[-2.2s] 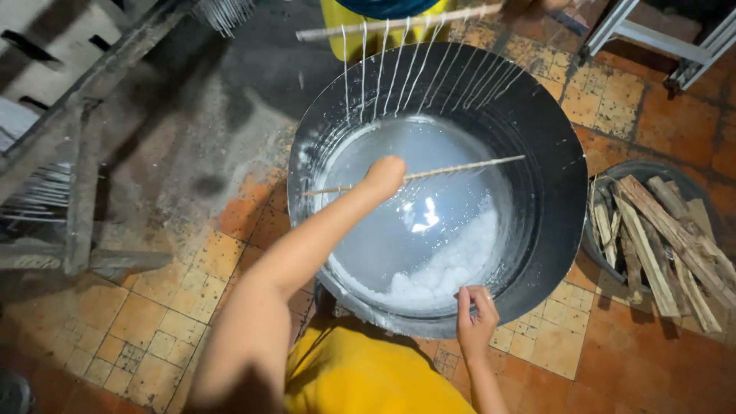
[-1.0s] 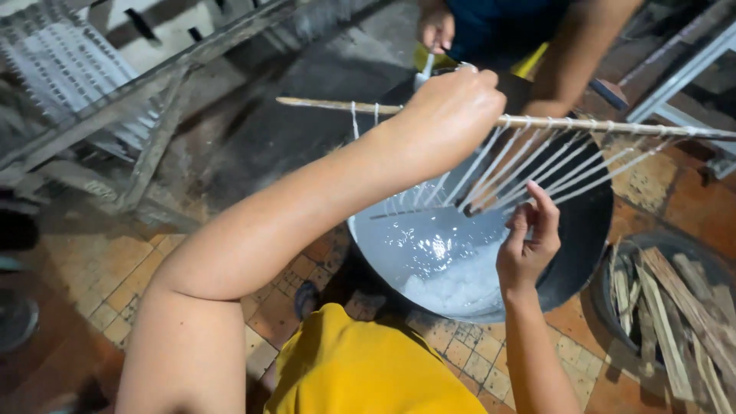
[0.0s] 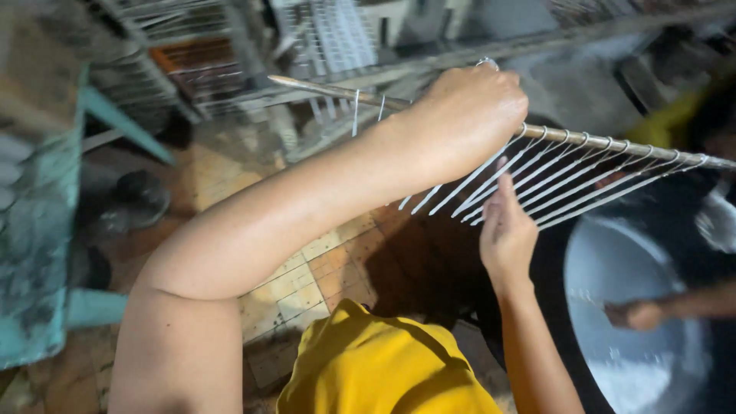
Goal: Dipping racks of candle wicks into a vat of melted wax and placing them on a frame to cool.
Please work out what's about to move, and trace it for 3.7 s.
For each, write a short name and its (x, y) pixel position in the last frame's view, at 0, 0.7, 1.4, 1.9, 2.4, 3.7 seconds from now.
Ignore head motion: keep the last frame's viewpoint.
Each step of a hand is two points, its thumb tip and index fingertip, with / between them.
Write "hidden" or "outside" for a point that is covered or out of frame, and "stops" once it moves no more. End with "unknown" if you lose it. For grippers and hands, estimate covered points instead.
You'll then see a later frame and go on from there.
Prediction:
wooden rod with hanging candle wicks: (506, 127) outside hidden hidden outside (269, 19)
left hand: (493, 115)/(497, 123) outside unknown
right hand: (501, 204)/(504, 169) (361, 157)/(349, 127) (440, 164)/(439, 161) (446, 163)/(444, 160) (442, 162)/(440, 158) (391, 100)/(393, 101)

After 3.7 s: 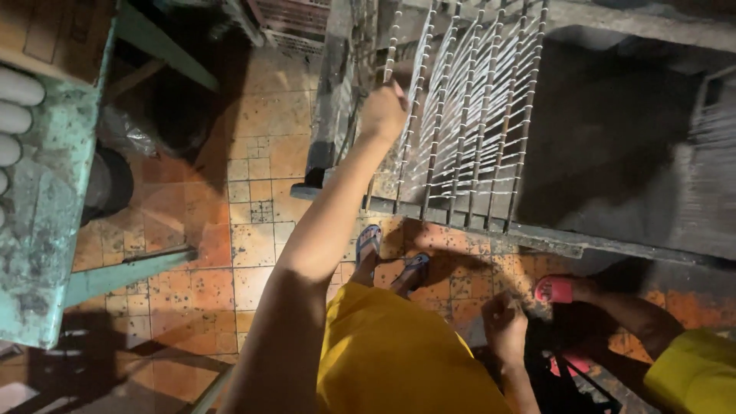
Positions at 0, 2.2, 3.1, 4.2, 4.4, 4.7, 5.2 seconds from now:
left hand: (406, 105)/(404, 108) outside outside outside outside outside outside
right hand: (492, 304)/(492, 310) outside outside outside outside outside outside

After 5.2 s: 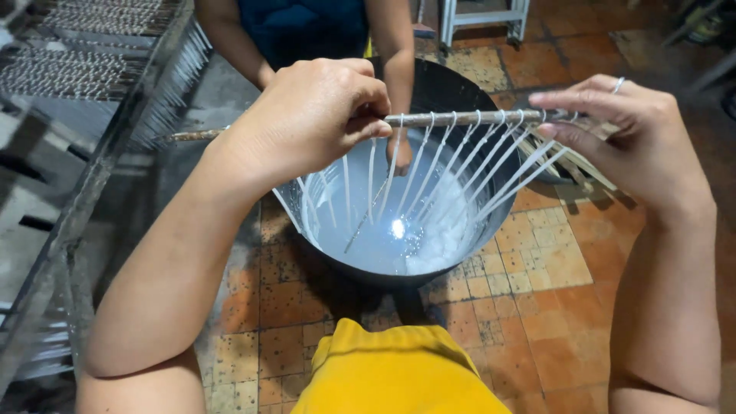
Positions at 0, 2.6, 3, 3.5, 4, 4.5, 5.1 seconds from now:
wooden rod with hanging candle wicks: (403, 121) (397, 148) (399, 155) (391, 160) (387, 161) (394, 166) (399, 179)
right hand: (540, 137)/(535, 101) (482, 126)/(472, 117) (485, 131)/(475, 122) (482, 131)/(471, 122) (480, 131)/(469, 122) (493, 135)/(478, 124) (499, 145)/(484, 137)

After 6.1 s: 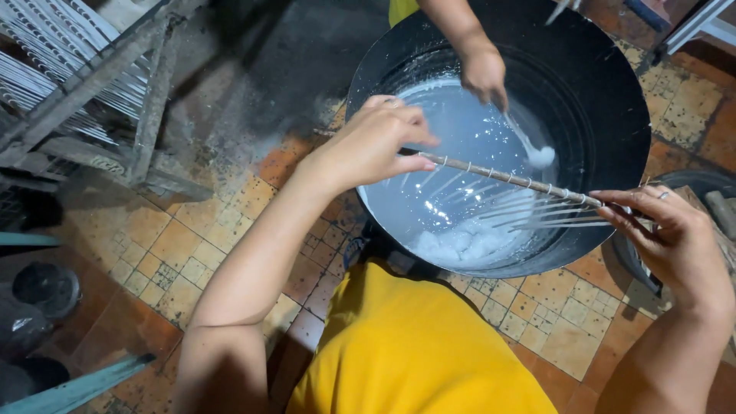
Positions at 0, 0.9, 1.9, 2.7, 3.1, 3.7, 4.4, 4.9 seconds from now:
wooden rod with hanging candle wicks: (477, 170) (498, 112) (445, 182) (448, 168) (481, 130) (560, 106) (539, 128) (521, 144)
left hand: (433, 169)/(442, 146) (488, 114)/(485, 112) (430, 184)/(439, 183) (430, 172)/(440, 170) (477, 131)/(474, 128) (544, 101)/(542, 106) (543, 124)/(538, 139) (520, 156)/(517, 143)
right hand: (601, 221)/(593, 194) (575, 194)/(583, 170) (502, 218)/(500, 205) (505, 219)/(506, 208) (515, 230)/(516, 221) outside (723, 180)/outside (705, 194)/(716, 180)

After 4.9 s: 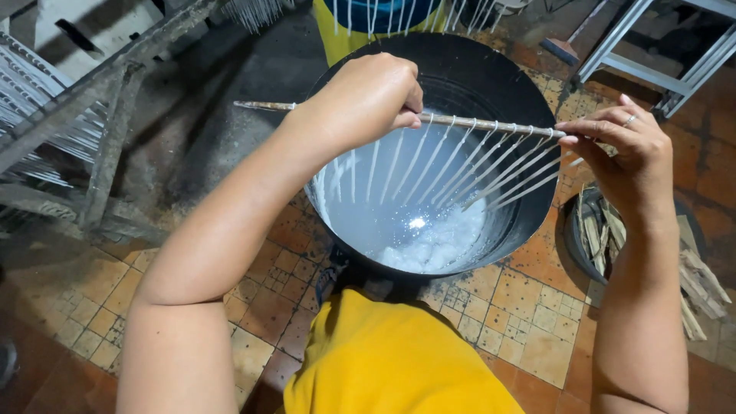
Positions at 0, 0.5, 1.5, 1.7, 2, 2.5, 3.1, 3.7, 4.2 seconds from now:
wooden rod with hanging candle wicks: (420, 117) (421, 133) (427, 139) (426, 136) (445, 130) (448, 123) (451, 119) (444, 122) (434, 137)
left hand: (419, 125)/(415, 116) (436, 142)/(432, 135) (438, 151)/(435, 131) (443, 147)/(438, 137) (440, 140)/(441, 127) (446, 133)/(444, 117) (449, 127)/(449, 113) (447, 130)/(447, 119) (439, 145)/(437, 135)
right hand: (559, 142)/(562, 129) (555, 153)/(556, 141) (550, 158)/(553, 149) (551, 157)/(553, 144) (555, 177)/(559, 157) (494, 199)/(496, 171) (479, 215)/(479, 185) (560, 150)/(569, 122) (534, 156)/(533, 143)

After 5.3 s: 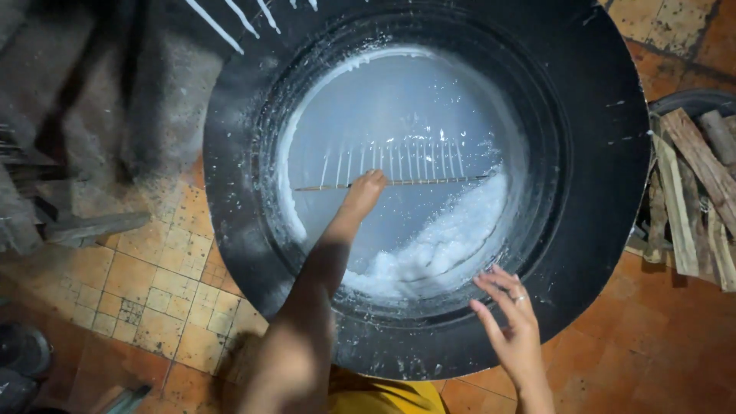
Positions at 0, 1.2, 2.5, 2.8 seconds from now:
wooden rod with hanging candle wicks: (393, 183) (402, 198) hidden hidden
left hand: (373, 190)/(382, 186) (394, 202)/(389, 202) unknown
right hand: (473, 305)/(474, 281) (500, 345)/(498, 339) outside outside

